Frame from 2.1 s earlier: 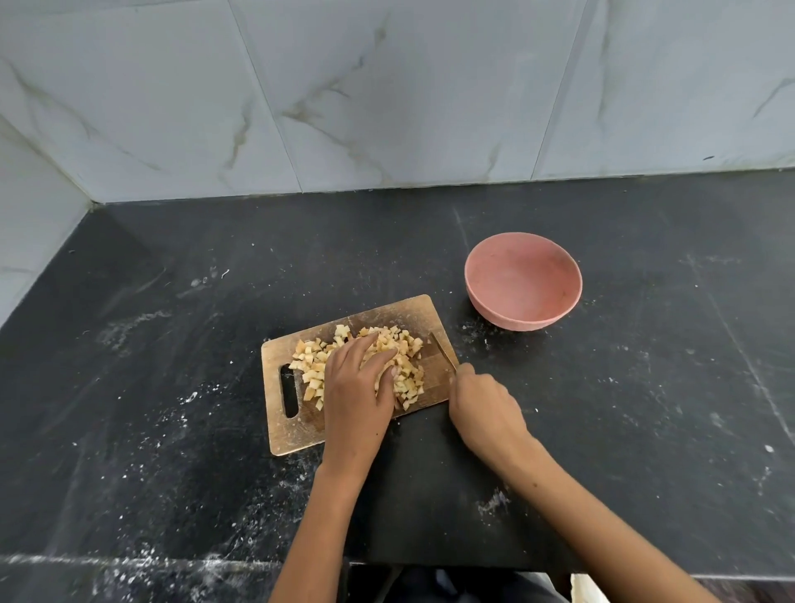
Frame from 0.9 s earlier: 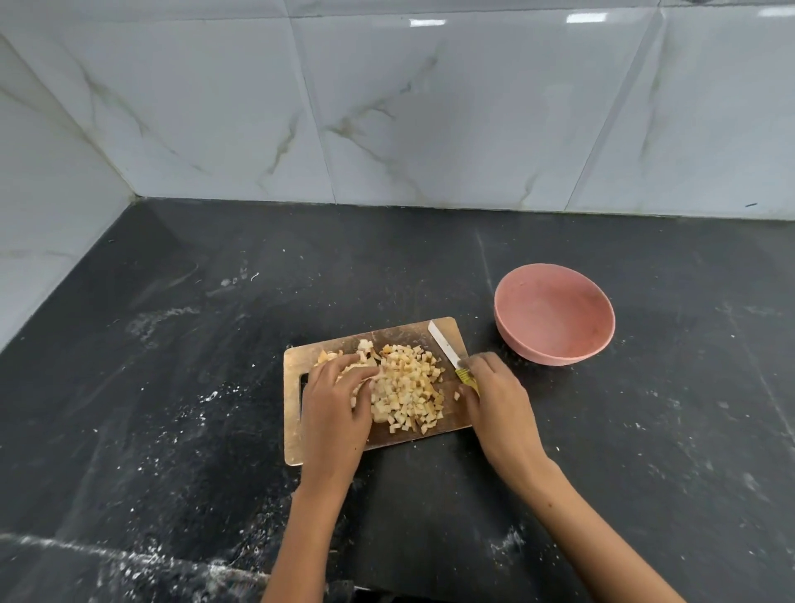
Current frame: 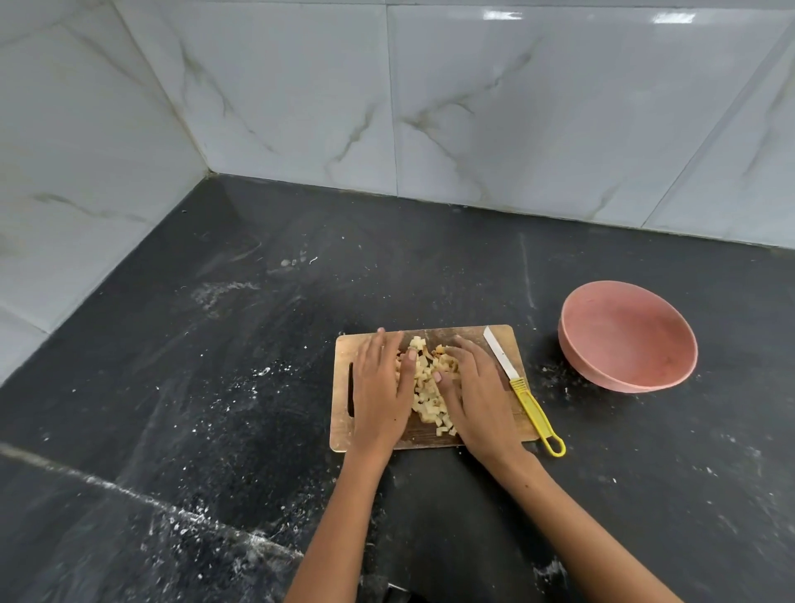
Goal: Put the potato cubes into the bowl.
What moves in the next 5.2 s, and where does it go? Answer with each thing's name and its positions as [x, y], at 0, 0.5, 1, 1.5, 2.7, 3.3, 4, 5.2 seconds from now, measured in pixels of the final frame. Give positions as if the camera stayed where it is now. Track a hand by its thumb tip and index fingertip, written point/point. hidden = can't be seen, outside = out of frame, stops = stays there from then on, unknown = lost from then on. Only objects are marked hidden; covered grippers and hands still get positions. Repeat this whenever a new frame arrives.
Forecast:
potato cubes: [426, 383] [432, 377] [436, 378] [465, 391] [515, 379] [515, 379] [451, 384] [433, 375]
left hand: [412, 350]/[404, 332] [424, 343]/[430, 339] [418, 343]/[426, 358] [428, 347]/[432, 348] [523, 316]/[539, 310] [424, 335]/[436, 332] [390, 350]/[391, 335] [407, 331]/[426, 338]
right hand: [438, 371]/[446, 350] [430, 359]/[423, 347] [430, 350]/[432, 361] [463, 311]/[474, 347] [603, 264]/[616, 313] [582, 304]/[569, 294] [453, 395]/[472, 359] [422, 341]/[412, 343]

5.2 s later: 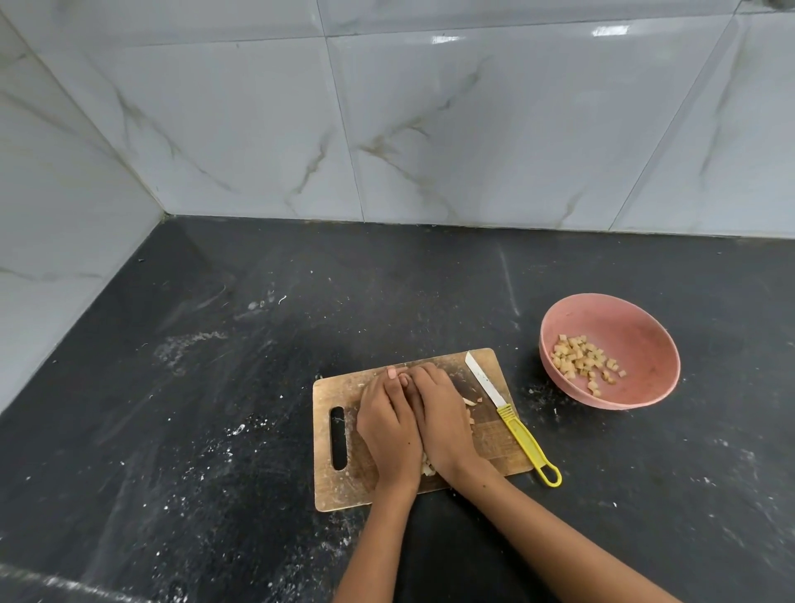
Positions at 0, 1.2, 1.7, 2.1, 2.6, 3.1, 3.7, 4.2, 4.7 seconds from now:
pink bowl: [609, 351] [609, 351] [609, 351] [608, 354] [574, 345] [556, 341] stops
potato cubes: [416, 420] [529, 335] [611, 332] [425, 423] stops
left hand: [384, 373]/[406, 375] [504, 298]/[533, 295] [559, 268]/[614, 305] [543, 290]/[599, 291] [510, 291]/[563, 292] [491, 267]/[547, 263] [541, 289]/[563, 287] [611, 328]/[606, 317] [566, 328]/[565, 321]
right hand: [401, 379]/[392, 382] [537, 291]/[512, 306] [646, 260]/[618, 293] [608, 312]/[594, 297] [575, 290]/[565, 293] [543, 331]/[534, 326] [572, 292]/[568, 290] [620, 274]/[560, 280] [612, 265]/[560, 272]

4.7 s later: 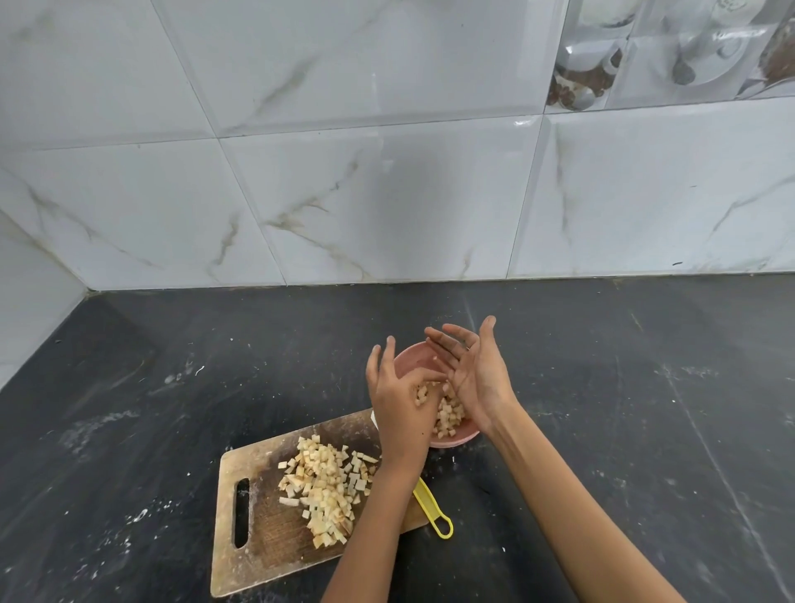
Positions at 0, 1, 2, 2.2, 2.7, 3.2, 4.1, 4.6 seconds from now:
potato cubes: [325, 487] [324, 491] [296, 493] [296, 493] [311, 490] [311, 492] stops
left hand: [445, 381]/[444, 375] [297, 489]/[303, 462] [267, 476]/[274, 441] [269, 475]/[281, 441] [251, 474]/[287, 447] [284, 459]/[308, 449] [391, 374]/[406, 366] [424, 381]/[442, 355]
right hand: [480, 320]/[441, 328] [347, 534]/[371, 495] [281, 533]/[284, 452] [278, 521]/[278, 466] [286, 486]/[299, 478] [307, 421]/[318, 444] [433, 345]/[422, 352] [433, 338]/[423, 333]

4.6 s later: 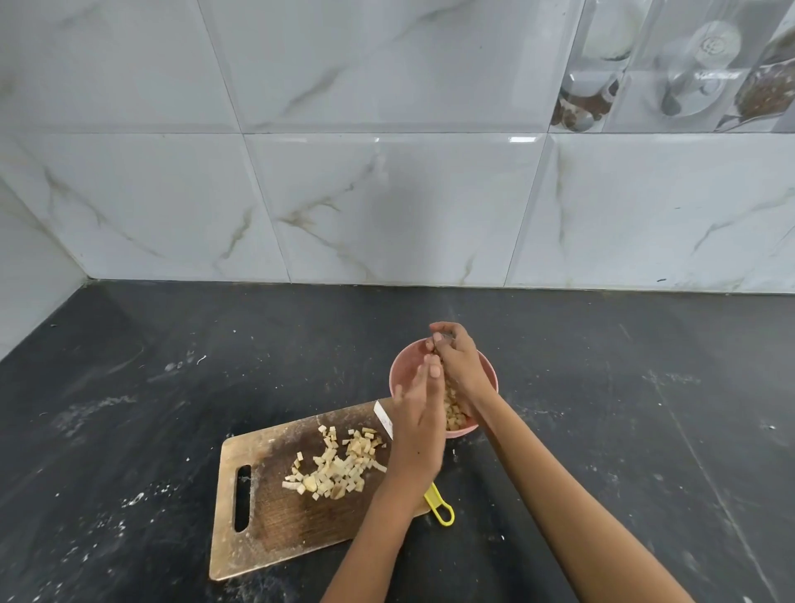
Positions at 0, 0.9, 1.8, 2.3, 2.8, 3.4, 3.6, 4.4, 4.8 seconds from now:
potato cubes: [338, 464] [338, 464] [338, 464] [338, 464] [322, 470] [293, 478] [297, 471] [342, 450] [352, 433]
left hand: [438, 363]/[451, 345] [373, 344]/[418, 336] [395, 346]/[420, 340] [316, 415]/[327, 401] [300, 489]/[291, 457] [249, 466]/[266, 448] [257, 461]/[276, 439] [363, 448]/[327, 404] [381, 456]/[353, 407]
right hand: [439, 334]/[429, 329] [446, 368]/[444, 344] [446, 367]/[438, 354] [372, 446]/[363, 441] [366, 464]/[363, 448] [283, 488]/[291, 434] [301, 469]/[305, 458] [343, 391]/[350, 412] [344, 385]/[354, 401]

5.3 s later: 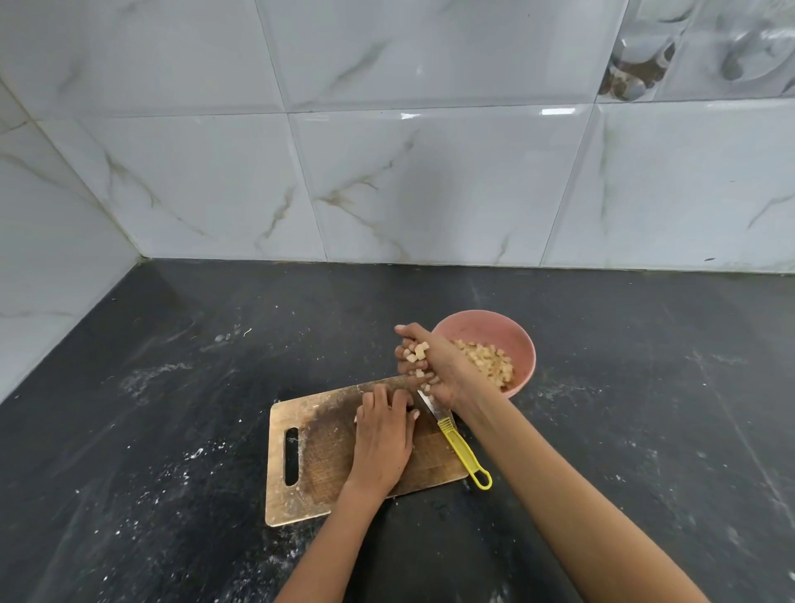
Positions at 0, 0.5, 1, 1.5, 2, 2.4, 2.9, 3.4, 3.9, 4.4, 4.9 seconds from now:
potato cubes: [420, 359] [457, 337] [481, 357] [496, 357] stops
left hand: [410, 409]/[406, 405] [427, 402]/[412, 416] [379, 345]/[380, 384] [459, 314]/[472, 321] [451, 319]/[478, 320] [440, 308]/[478, 323] [439, 302]/[472, 320] [489, 320]/[509, 321] [523, 321]/[539, 333] [452, 305]/[488, 315] [454, 306]/[491, 326]
right hand: [395, 332]/[411, 346] [441, 308]/[449, 326] [485, 311]/[469, 325] [483, 291]/[477, 315] [473, 305]/[463, 310] [452, 332]/[449, 326] [466, 338]/[461, 332] [501, 287]/[476, 297] [542, 280]/[490, 285] [489, 335]/[489, 325] [498, 312]/[487, 315]

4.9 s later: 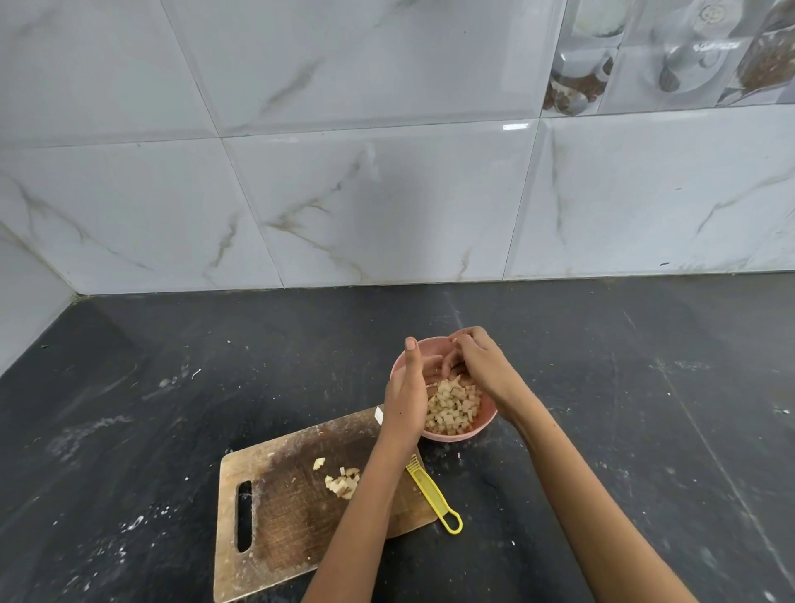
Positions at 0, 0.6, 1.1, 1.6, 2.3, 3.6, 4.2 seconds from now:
left hand: [409, 340]/[451, 355] [470, 371]/[471, 356] [391, 342]/[447, 363] [402, 344]/[435, 362] [398, 366]/[420, 370] [312, 507]/[298, 464] [271, 489]/[275, 460]
right hand: [458, 338]/[448, 341] [497, 307]/[447, 316] [442, 347]/[426, 357] [437, 363]/[441, 363] [443, 361]/[446, 362] [365, 470]/[360, 461] [309, 488]/[304, 439]

